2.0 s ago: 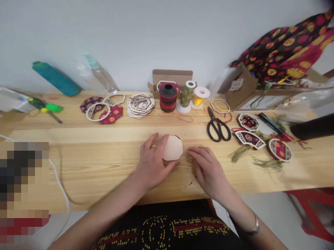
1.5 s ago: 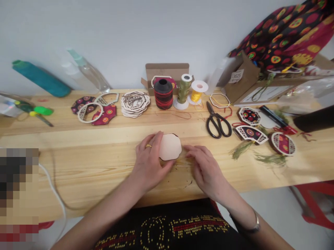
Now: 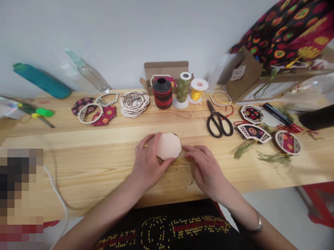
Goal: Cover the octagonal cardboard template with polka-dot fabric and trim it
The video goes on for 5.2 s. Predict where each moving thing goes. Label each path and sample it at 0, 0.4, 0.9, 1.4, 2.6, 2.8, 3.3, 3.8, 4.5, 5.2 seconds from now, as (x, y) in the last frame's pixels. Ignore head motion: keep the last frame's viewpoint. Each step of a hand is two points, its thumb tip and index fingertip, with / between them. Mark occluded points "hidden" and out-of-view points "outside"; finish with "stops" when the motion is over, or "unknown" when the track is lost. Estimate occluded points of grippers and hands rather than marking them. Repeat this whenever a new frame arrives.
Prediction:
left hand: (172, 156)/(163, 134) (172, 157)/(164, 134) (144, 146)/(145, 131) (152, 157)/(148, 132) (155, 158)/(160, 136) (156, 157)/(159, 138) (156, 157)/(157, 137) (150, 160)/(157, 157) (156, 160)/(154, 153) (156, 158)/(156, 153)
right hand: (199, 164)/(183, 160) (198, 163)/(184, 160) (173, 170)/(164, 154) (171, 173)/(162, 155) stops

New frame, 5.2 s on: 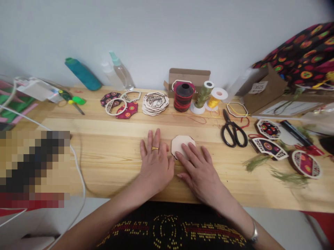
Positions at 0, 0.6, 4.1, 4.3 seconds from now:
large black polka-dot fabric: (296, 51) (296, 51) hidden (121, 130)
right hand: (180, 170)/(176, 153) (179, 170)/(176, 153) (273, 73)/(266, 72) (219, 118)/(213, 120)

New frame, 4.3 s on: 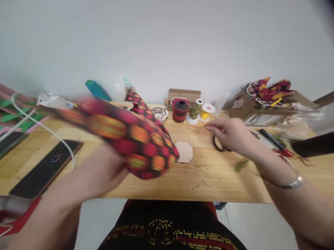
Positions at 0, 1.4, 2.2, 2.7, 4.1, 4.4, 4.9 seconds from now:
octagonal cardboard template: (183, 152) (183, 152) (183, 151) (183, 152) hidden (235, 144) (217, 134)
large black polka-dot fabric: (133, 135) (137, 150) (128, 151) (128, 151) (164, 166) (167, 164) (160, 165)
small polka-dot fabric cutout: hidden hidden hidden hidden hidden (223, 144) (208, 138)
left hand: (138, 167)/(139, 150) (126, 172)/(129, 171) (151, 147)/(152, 149) (155, 151)/(155, 156) (188, 226)/(204, 224) (183, 185)/(189, 175) (140, 186)/(164, 197)
right hand: (209, 126)/(205, 128) (181, 160)/(184, 169) (182, 157)/(183, 140) (183, 154)/(185, 144) unknown

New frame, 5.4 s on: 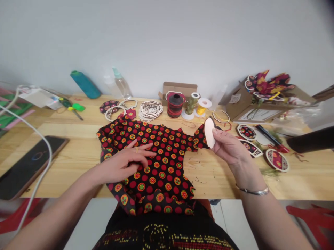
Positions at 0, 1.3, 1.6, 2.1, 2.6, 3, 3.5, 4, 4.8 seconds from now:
octagonal cardboard template: (210, 133) (186, 142) (193, 132) (193, 129) (177, 138) stops
large black polka-dot fabric: (149, 165) (142, 160) stops
small polka-dot fabric cutout: (200, 137) hidden (163, 129) (150, 110) stops
left hand: (137, 165)/(147, 169) (180, 143)/(178, 147) (163, 123)/(162, 126) (152, 114)/(145, 103) (167, 138)/(171, 132) (172, 146)/(173, 139) (171, 147)/(172, 140) (173, 148)/(172, 138) (174, 149)/(174, 137)
right hand: (210, 131)/(208, 129) (191, 133)/(191, 137) (201, 126)/(202, 131) (200, 126)/(199, 129) (188, 148)/(179, 142) (187, 150)/(179, 146) (187, 148)/(182, 142) (194, 141)/(192, 137) (197, 141)/(192, 137)

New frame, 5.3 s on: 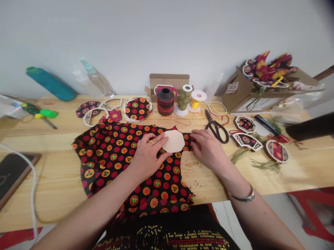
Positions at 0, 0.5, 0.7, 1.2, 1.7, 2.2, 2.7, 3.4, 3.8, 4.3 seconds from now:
black scissors: (214, 126) (214, 126) (214, 126) (214, 126) (214, 126) (214, 126) (213, 126) (223, 169) (218, 151) (205, 181)
left hand: (169, 152)/(168, 138) (170, 152)/(170, 140) (170, 152)/(171, 141) (170, 152)/(171, 141) (170, 153)/(172, 142) (171, 152)/(172, 142) (171, 154)/(176, 146) stops
right hand: (194, 141)/(188, 137) (196, 141)/(188, 138) (196, 141)/(188, 137) (190, 149)/(177, 144) (190, 149)/(178, 147) (189, 149)/(178, 146) (211, 135)/(207, 128) (229, 173)/(218, 171) (213, 154)/(216, 158) (206, 166)/(192, 189)

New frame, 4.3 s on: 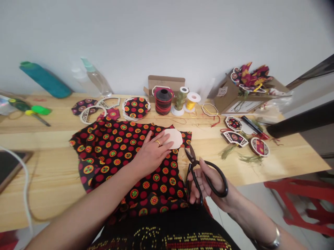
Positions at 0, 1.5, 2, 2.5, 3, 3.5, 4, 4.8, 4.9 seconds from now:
black scissors: (200, 172) (187, 172) (187, 172) (188, 172) (189, 171) (197, 173) (210, 130) (210, 125) (210, 125)
right hand: (201, 158)/(189, 179) (191, 158)/(177, 176) (194, 157)/(178, 176) (197, 156)/(180, 177) (197, 157)/(180, 176) (192, 162)/(192, 181) (208, 132)/(214, 135) (190, 132)/(188, 135) (191, 131)/(188, 134)

